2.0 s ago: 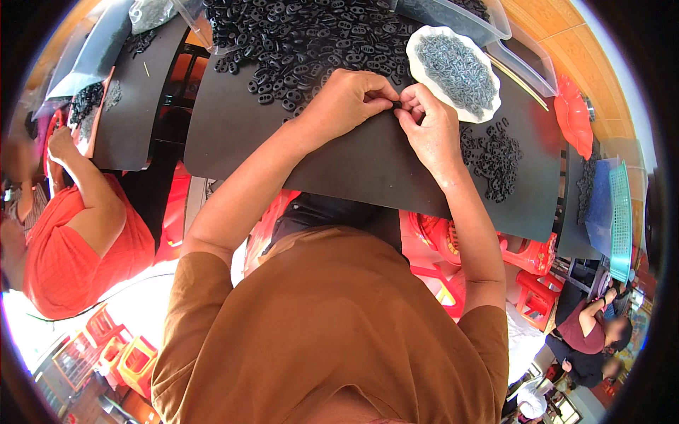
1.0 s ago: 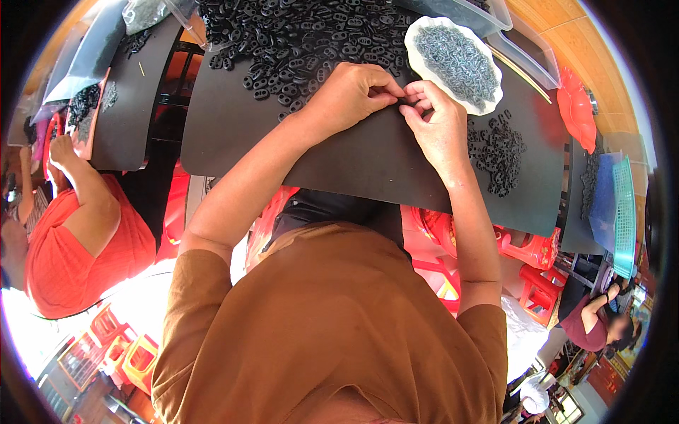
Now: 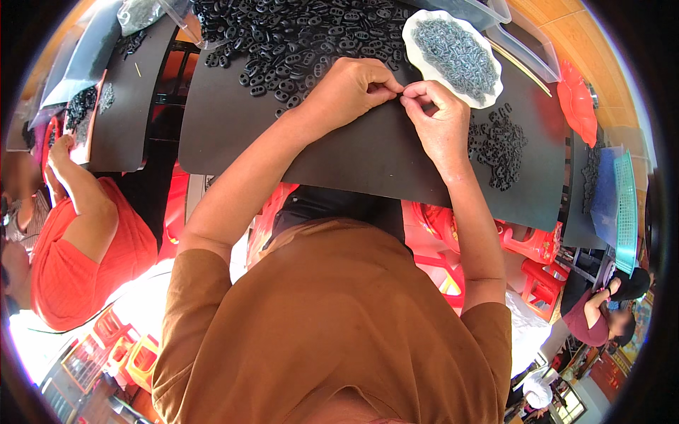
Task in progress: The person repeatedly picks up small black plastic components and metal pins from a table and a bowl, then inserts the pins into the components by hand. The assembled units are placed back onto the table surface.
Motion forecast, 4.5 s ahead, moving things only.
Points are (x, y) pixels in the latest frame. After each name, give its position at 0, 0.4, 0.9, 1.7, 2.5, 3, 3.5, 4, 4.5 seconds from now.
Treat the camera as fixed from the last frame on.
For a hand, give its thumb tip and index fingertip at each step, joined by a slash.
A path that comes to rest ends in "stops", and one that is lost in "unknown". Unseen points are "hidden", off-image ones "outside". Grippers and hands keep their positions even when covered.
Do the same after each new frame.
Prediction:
left hand: (392, 95)/(396, 90) (389, 94)/(394, 90) (390, 95)/(394, 91) (383, 73)/(393, 64) (382, 94)/(393, 83) (383, 93)/(394, 86) (384, 93)/(395, 85) (381, 89)/(390, 79) (385, 95)/(397, 85)
right hand: (406, 98)/(410, 95) (406, 98)/(408, 96) (404, 99)/(407, 97) (462, 5)/(462, 4) outside/(539, 389) outside outside outside (490, 94)/(492, 90)

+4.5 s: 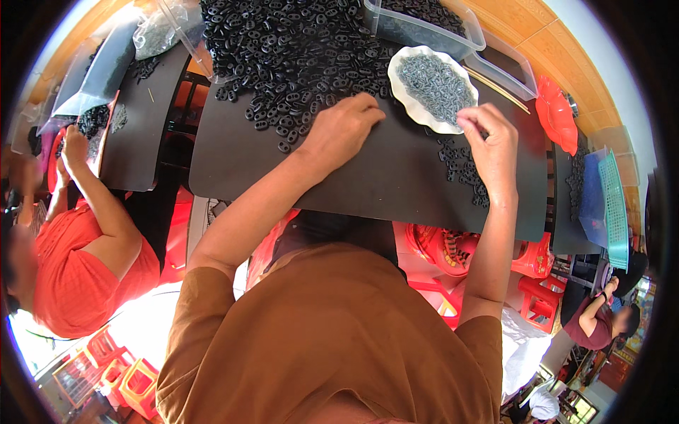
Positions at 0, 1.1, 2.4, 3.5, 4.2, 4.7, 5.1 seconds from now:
small black plastic insert: hidden hidden (382, 97) (451, 80) (451, 79) (431, 83) (407, 92)
left hand: (373, 128)/(382, 118) (366, 121)/(371, 109) (373, 100)/(373, 91) (407, 95)/(410, 95) (416, 92)/(419, 92) (402, 84)/(404, 78) (394, 97)/(395, 91)
right hand: (464, 119)/(465, 115) (435, 98)/(433, 95) (380, 102)/(381, 95) (456, 78)/(453, 76) (461, 78)/(457, 75) (434, 86)/(433, 79) (409, 95)/(409, 89)

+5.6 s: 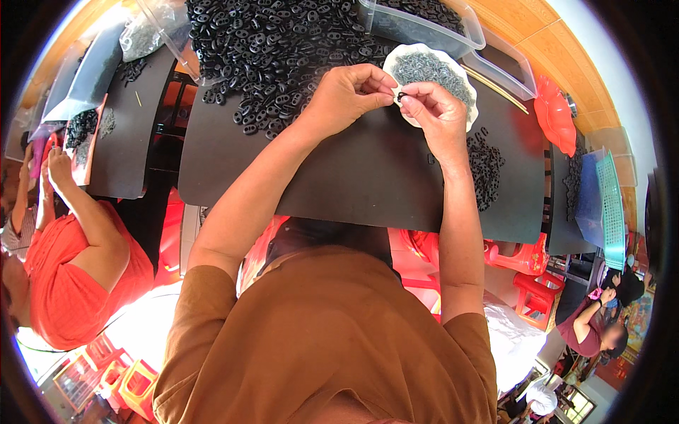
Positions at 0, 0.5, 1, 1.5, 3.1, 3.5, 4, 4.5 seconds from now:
left hand: (389, 99)/(391, 88) (389, 99)/(391, 88) (389, 99)/(390, 88) (388, 100)/(391, 90) (389, 99)/(392, 86) (387, 100)/(392, 85) (353, 121)/(358, 109) (347, 119)/(352, 109)

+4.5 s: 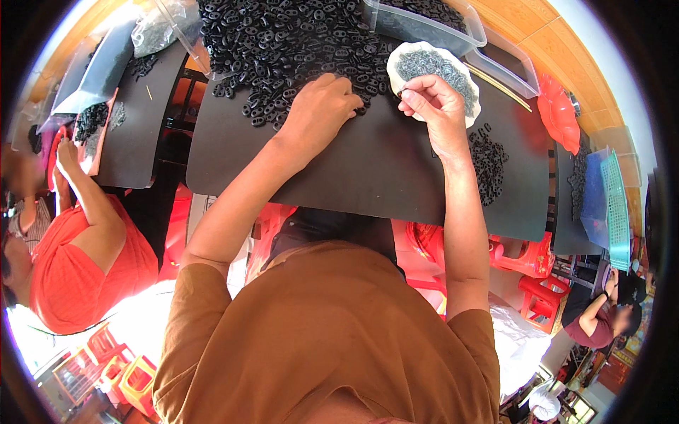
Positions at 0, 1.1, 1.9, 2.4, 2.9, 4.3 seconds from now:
small black plastic insert: (400, 94) (400, 96) (389, 98) (387, 97) (384, 100) (379, 106)
black oval plastic housing: hidden (382, 118) (379, 100) (373, 93) (376, 95) (376, 100)
left hand: (353, 113)/(357, 104) (379, 123)/(379, 116) (375, 104)/(378, 93) (367, 93)/(372, 83) (370, 97)/(377, 84) (368, 102)/(374, 92)
right hand: (405, 93)/(406, 89) (405, 94)/(405, 91) (395, 96)/(396, 95) (393, 97)/(392, 95) (388, 101)/(388, 98) (382, 108)/(383, 105)

